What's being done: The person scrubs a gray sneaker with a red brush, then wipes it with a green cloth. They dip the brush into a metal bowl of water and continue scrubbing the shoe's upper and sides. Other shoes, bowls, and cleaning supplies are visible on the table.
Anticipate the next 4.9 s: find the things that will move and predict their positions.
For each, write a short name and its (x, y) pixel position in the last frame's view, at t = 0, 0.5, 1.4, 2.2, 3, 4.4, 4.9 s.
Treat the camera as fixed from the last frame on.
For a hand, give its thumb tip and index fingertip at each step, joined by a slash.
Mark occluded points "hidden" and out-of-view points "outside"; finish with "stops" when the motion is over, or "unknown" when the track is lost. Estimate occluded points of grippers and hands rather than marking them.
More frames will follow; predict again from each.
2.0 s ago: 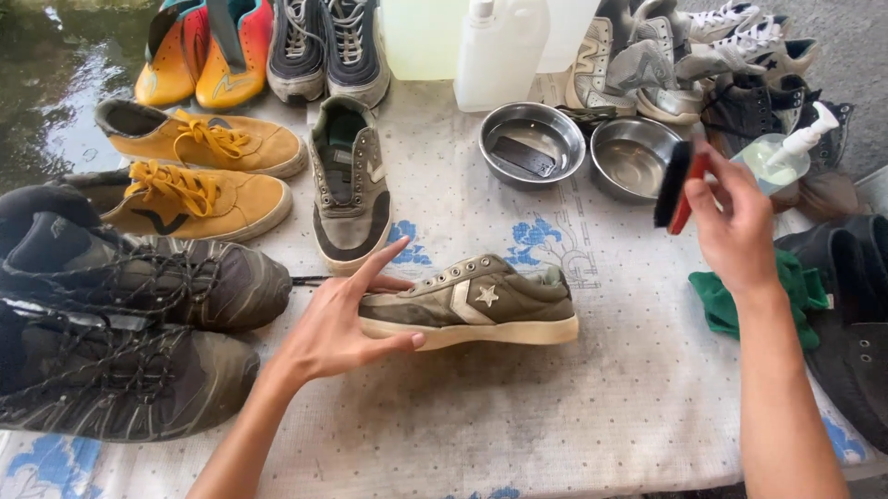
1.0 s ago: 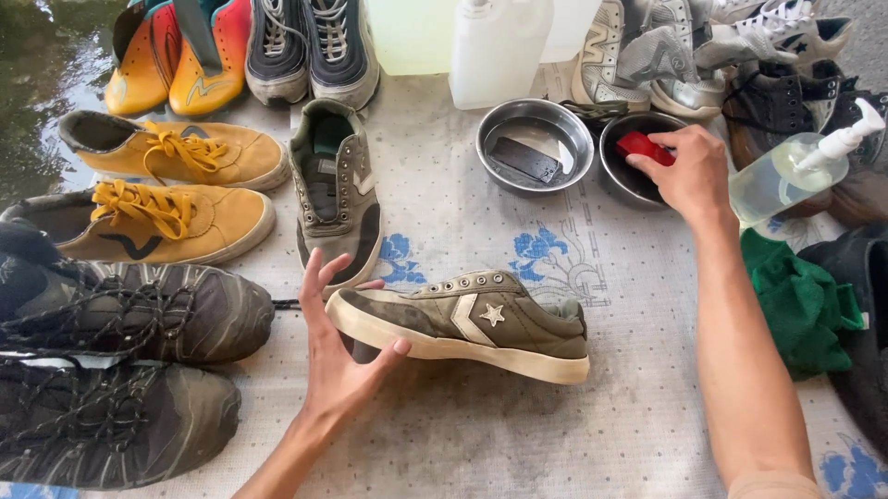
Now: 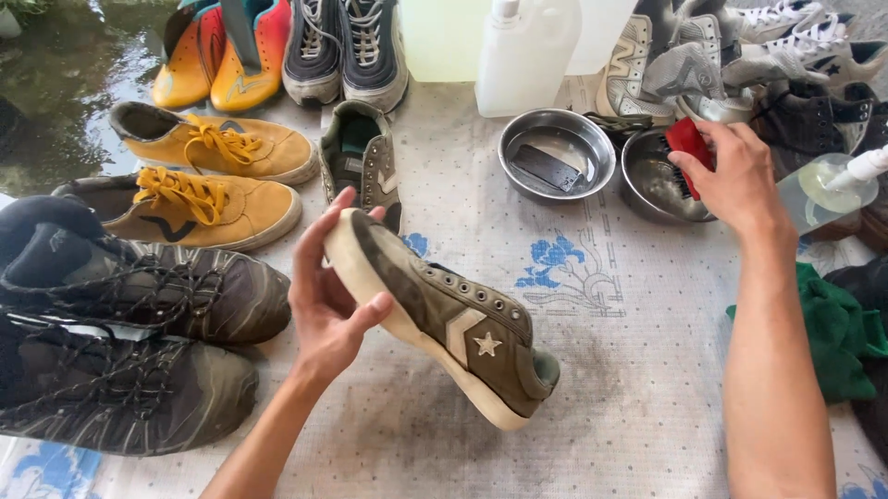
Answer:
gray sneaker with white star: (444, 319) (453, 348) (446, 373) (450, 375) (448, 374) (438, 369) (435, 368)
red scrub brush: (688, 152) (703, 120) (675, 158) (693, 145) (675, 166) (691, 152) (698, 153)
left hand: (388, 300)/(342, 215) (453, 249)/(462, 201) (446, 296)/(468, 246) (449, 304)/(473, 253) (445, 304)/(471, 249) (432, 292)/(453, 235) (427, 293)/(450, 236)
right hand: (672, 156)/(698, 123) (700, 135)/(714, 105) (671, 164)/(681, 141) (688, 155)/(699, 131) (659, 165)/(682, 144) (676, 153)/(687, 134) (680, 156)/(705, 118)

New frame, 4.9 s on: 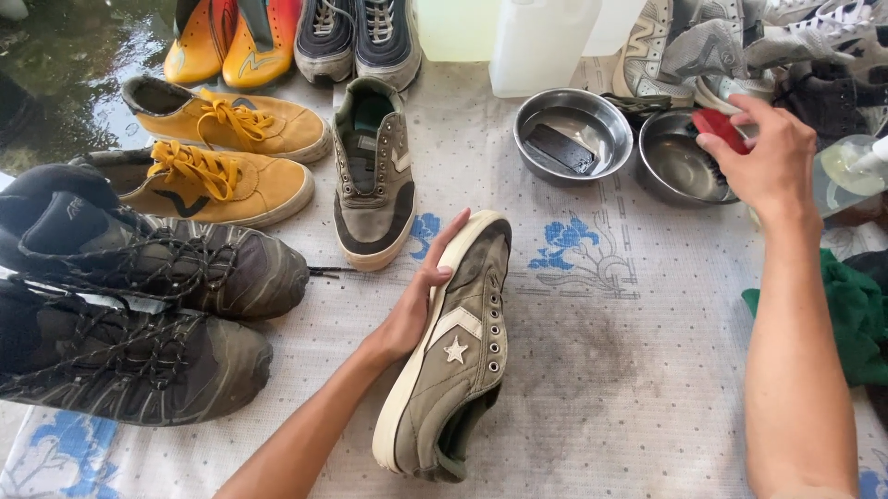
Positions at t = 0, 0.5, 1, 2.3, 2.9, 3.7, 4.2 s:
gray sneaker with white star: (451, 344) (455, 344) (441, 333) stops
red scrub brush: (720, 134) (718, 141) (729, 126) (747, 130) (731, 144) (729, 137) (732, 122)
left hand: (444, 268)/(468, 212) (453, 268)/(471, 214) (457, 259)/(482, 226) (461, 279)/(489, 237) (450, 343)/(473, 227) (452, 357)/(471, 229) (452, 353)/(475, 233)
right hand: (701, 138)/(729, 99) (725, 128)/(726, 109) (738, 124)/(731, 85) (756, 114)/(766, 72) (687, 166)/(730, 100) (709, 148)/(734, 108) (724, 121)/(745, 105)

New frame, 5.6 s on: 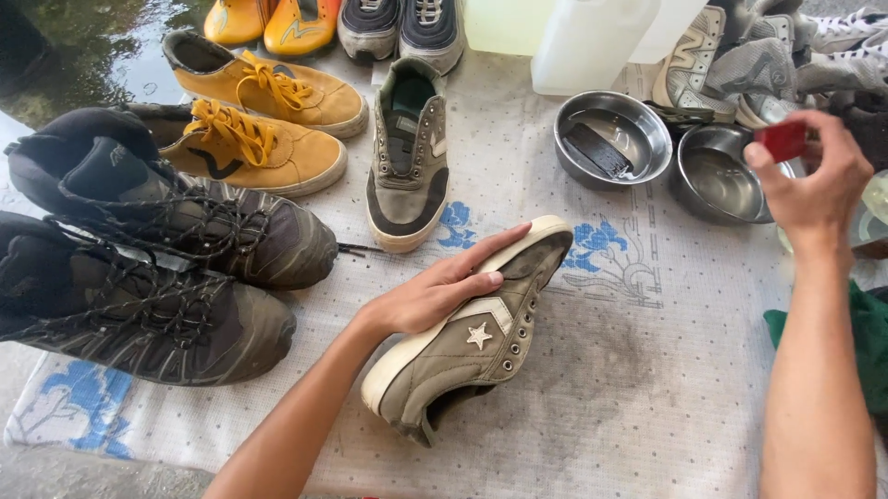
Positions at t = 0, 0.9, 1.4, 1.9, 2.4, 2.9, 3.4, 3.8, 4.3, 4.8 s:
gray sneaker with white star: (469, 327) (471, 327) (486, 310) (506, 336) (488, 341) (519, 353) (550, 315) (544, 348) (539, 342) (526, 339)
red scrub brush: (781, 141) (824, 130) (743, 162) (764, 169) (748, 167) (748, 174) (752, 177) (741, 171) (738, 182) (734, 184)
left hand: (498, 274)/(527, 227) (500, 284)/(514, 224) (460, 386)/(458, 298) (402, 393)/(417, 293) (481, 391)/(428, 293) (440, 347)/(474, 301) (542, 408)/(506, 275) (548, 446)/(604, 352) (558, 392)/(583, 304) (575, 289)/(592, 275)
right hand: (754, 143)/(784, 122) (790, 134)/(837, 103) (711, 189)/(750, 134) (730, 172)/(781, 141) (726, 163)/(753, 145) (733, 176)/(763, 150) (747, 178)/(765, 150) (723, 181)/(744, 145) (721, 190)/(744, 156) (720, 196)/(741, 159)

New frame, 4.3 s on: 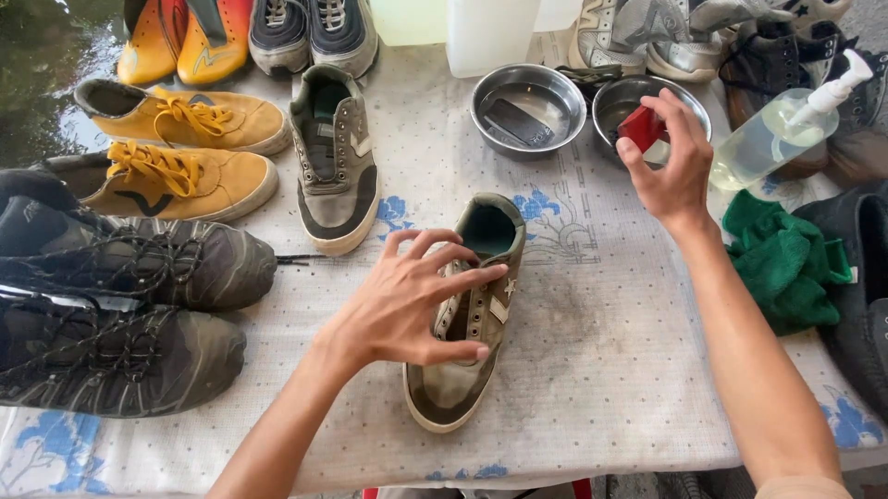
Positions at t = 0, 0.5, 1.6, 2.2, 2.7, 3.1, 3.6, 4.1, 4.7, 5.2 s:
gray sneaker with white star: (466, 313) (464, 313) (451, 324) (443, 330) (449, 331) (448, 330) (458, 321) (461, 320) stops
red scrub brush: (640, 129) (638, 132) (505, 318) (512, 269) (510, 272) (494, 322) (503, 293) (503, 277) (523, 241) (531, 235)
left hand: (486, 356)/(506, 270) (501, 258)/(518, 242) (474, 224)/(506, 204) (411, 221)/(476, 199) (408, 215)/(481, 205) (416, 223)/(488, 210) (422, 227)/(481, 206) (475, 255)/(483, 219) (444, 249)/(477, 194) (428, 241)/(472, 200)
right hand: (623, 140)/(643, 103) (625, 145)/(642, 106) (495, 384)/(494, 304) (491, 322)/(504, 245) (487, 323)/(502, 252) (482, 385)/(478, 311) (482, 352)/(493, 275) (487, 332)/(493, 265) (499, 291)/(521, 225) (497, 273)/(532, 207)

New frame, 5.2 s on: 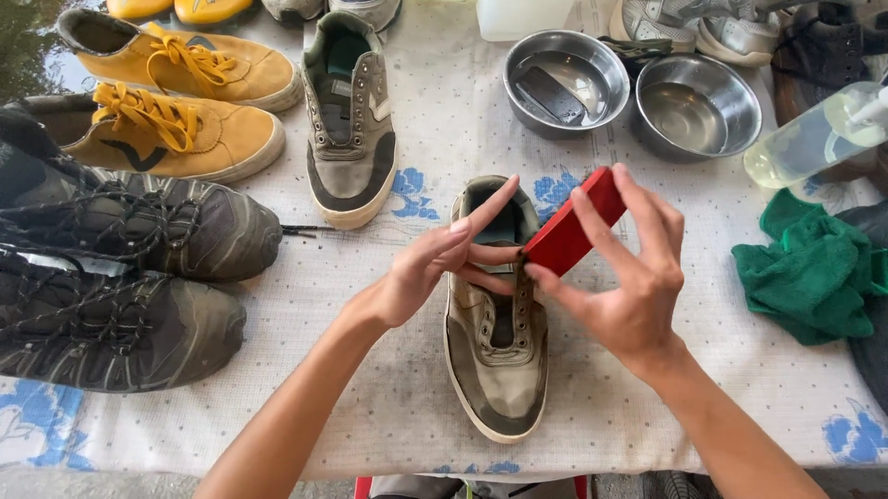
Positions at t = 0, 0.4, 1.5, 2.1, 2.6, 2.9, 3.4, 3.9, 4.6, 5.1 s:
red scrub brush: (573, 225) (542, 254) (577, 293) (549, 280) (549, 309) (540, 290) (537, 297) (539, 325) (538, 294) (540, 331)
left hand: (464, 224)/(508, 180) (456, 220)/(505, 173) (500, 230)/(518, 195) (514, 233)/(510, 193) (509, 253)/(489, 162) (508, 242)/(480, 154) (499, 237)/(472, 145) (534, 252)/(492, 138) (520, 239)/(544, 154) (521, 237)/(541, 212)
right hand: (529, 263)/(577, 193) (524, 311)/(543, 225) (570, 360)/(568, 269) (526, 340)/(544, 249) (540, 373)/(527, 292) (528, 348)/(523, 264) (533, 355)/(518, 268) (545, 381)/(509, 292) (535, 353)/(513, 266) (545, 392)/(509, 302)

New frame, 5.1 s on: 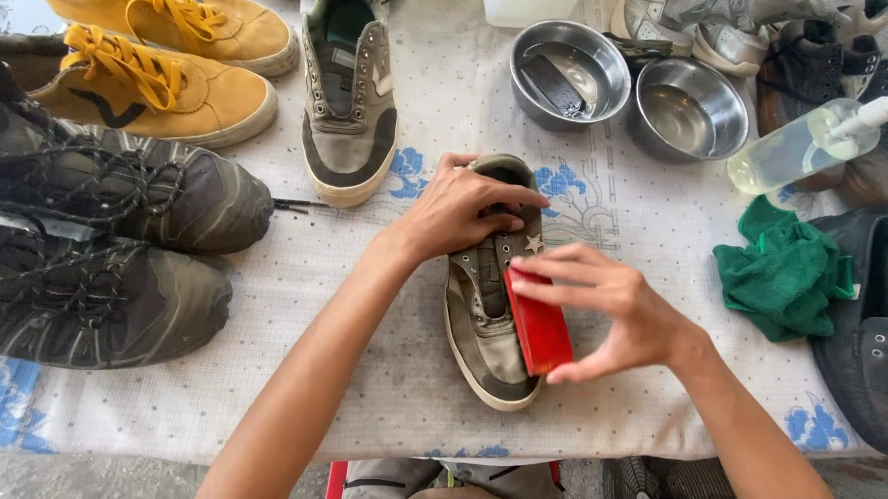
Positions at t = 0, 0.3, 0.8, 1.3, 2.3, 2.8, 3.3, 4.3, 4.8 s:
gray sneaker with white star: (495, 284) (495, 286) (495, 286) (497, 284) (496, 284) (499, 286) (502, 288) (503, 303) (500, 304)
red scrub brush: (540, 319) (534, 309) (556, 319) (537, 271) (547, 263) (562, 267) (561, 257) (572, 261) (556, 266)
left hand: (520, 225)/(542, 202) (520, 223)/(541, 203) (518, 223)/(542, 205) (514, 222)/(539, 204) (513, 224)/(553, 158) (519, 224)/(545, 206) (492, 226)/(508, 198) (473, 266)/(498, 219) (489, 284)/(501, 232)
right hand: (541, 378)/(511, 289) (532, 370)/(502, 276) (553, 379)/(529, 292) (525, 327)/(522, 245) (523, 310)/(538, 235) (534, 292)/(570, 237) (529, 287)/(572, 230) (545, 291)/(569, 231) (523, 296)/(549, 242)

